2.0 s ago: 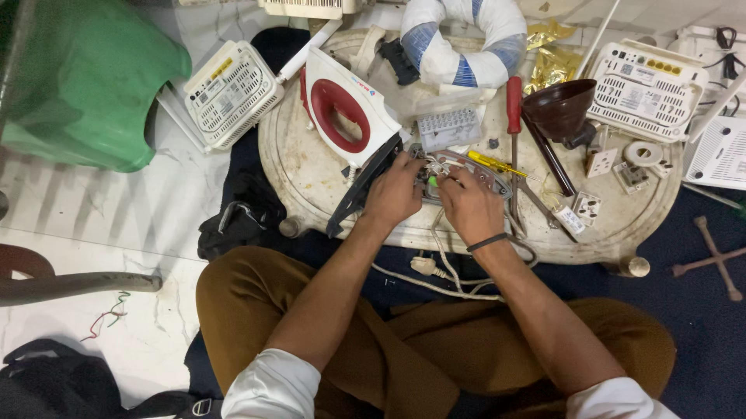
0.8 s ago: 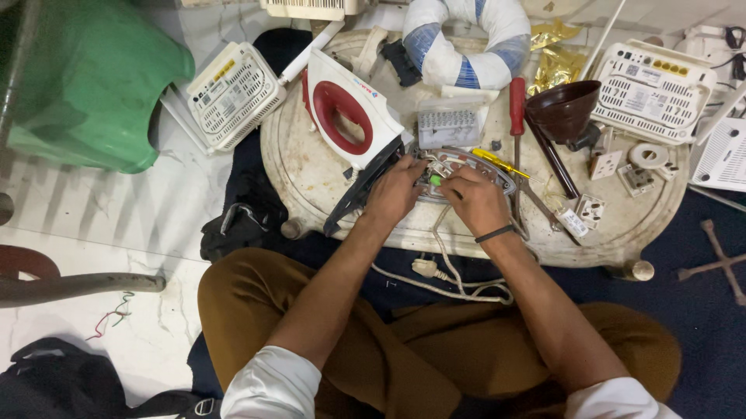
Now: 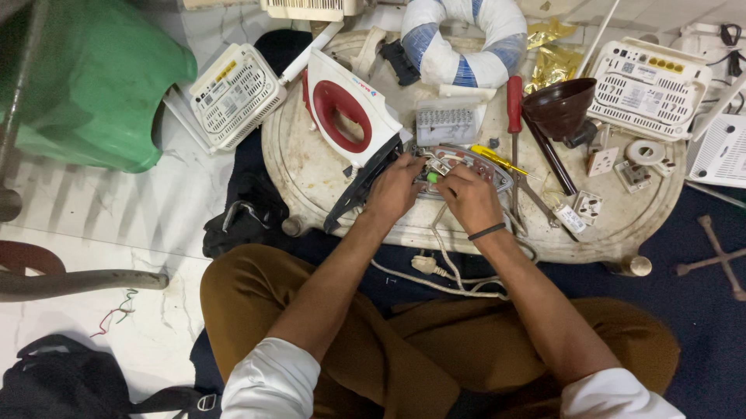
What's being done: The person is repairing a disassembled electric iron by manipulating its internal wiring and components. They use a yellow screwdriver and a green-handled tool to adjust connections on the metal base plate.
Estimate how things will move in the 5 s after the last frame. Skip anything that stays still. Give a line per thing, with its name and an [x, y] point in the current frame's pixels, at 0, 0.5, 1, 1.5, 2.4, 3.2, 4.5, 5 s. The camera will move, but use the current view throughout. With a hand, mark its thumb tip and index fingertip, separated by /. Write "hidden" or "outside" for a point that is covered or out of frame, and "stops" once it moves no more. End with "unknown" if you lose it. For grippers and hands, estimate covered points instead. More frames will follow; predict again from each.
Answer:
green-handled screwdriver: [432, 177] [437, 182] [481, 154] [495, 164] [454, 168] [466, 161] [448, 184] [464, 174]
metal iron base plate: [462, 171] [461, 174] [452, 184] [453, 189] [447, 183] [443, 178] [443, 174] [447, 165]
left hand: [421, 187]/[424, 159] [422, 190]/[425, 161] [423, 204]/[424, 176] [405, 203]/[411, 185] [409, 192]/[421, 180] [414, 179]/[411, 175] [407, 175]/[415, 161] [418, 178]/[417, 143]
right hand: [439, 186]/[442, 184] [438, 191]/[443, 181] [466, 162]/[463, 158] [483, 167]/[469, 162] [439, 172]/[438, 164] [447, 166]/[456, 162] [439, 194]/[447, 181] [447, 182]/[457, 169]

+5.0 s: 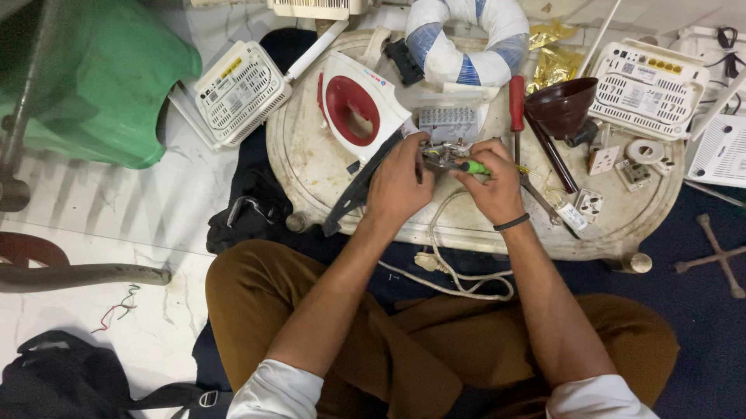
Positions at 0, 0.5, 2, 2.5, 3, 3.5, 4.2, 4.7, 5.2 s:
green-handled screwdriver: [469, 168] [464, 173] [515, 147] [470, 168] [470, 165] [469, 166] [461, 167] [466, 166] [506, 148]
metal iron base plate: [452, 158] [452, 161] [455, 174] [450, 175] [450, 175] [449, 174] [450, 175] [450, 177] [455, 179]
left hand: [424, 170]/[424, 135] [425, 172]/[422, 147] [416, 182]/[410, 170] [409, 181]/[409, 176] [416, 187]/[415, 178] [415, 187]/[414, 178] [417, 177]/[423, 164] [435, 178]/[438, 167] [442, 173]/[442, 166]
right hand: [452, 175]/[462, 162] [450, 180]/[457, 166] [502, 148]/[483, 149] [454, 170]/[454, 165] [453, 166]/[457, 160] [452, 167]/[456, 161] [439, 170]/[448, 161] [444, 166]/[454, 160] [492, 141]/[484, 158]

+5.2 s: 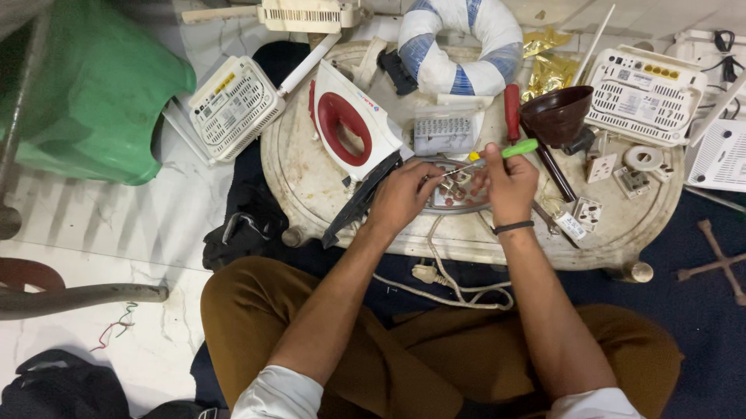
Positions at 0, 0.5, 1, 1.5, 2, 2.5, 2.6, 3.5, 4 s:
green-handled screwdriver: [504, 154] [514, 152] [511, 153] [507, 155] [527, 131] [470, 158] [480, 155] stops
clear plastic screwdriver bit case: [444, 134] [444, 134] [444, 134] [444, 134] [444, 134] [444, 134] [444, 134] [444, 139] [482, 137]
left hand: [439, 181]/[439, 173] [441, 182]/[441, 164] [452, 197]/[455, 184] [449, 186]/[443, 186] [442, 175]/[441, 168] [445, 178]/[441, 173] [442, 179]/[443, 164] [431, 160]/[423, 150] [455, 153]/[453, 150]
right hand: [489, 147]/[482, 164] [506, 143]/[492, 158] [503, 143]/[496, 168] [496, 144]/[485, 164] [518, 137]/[502, 154] [451, 171]/[451, 174] [460, 165]/[460, 170] [461, 166]/[460, 169] [464, 166]/[461, 164]

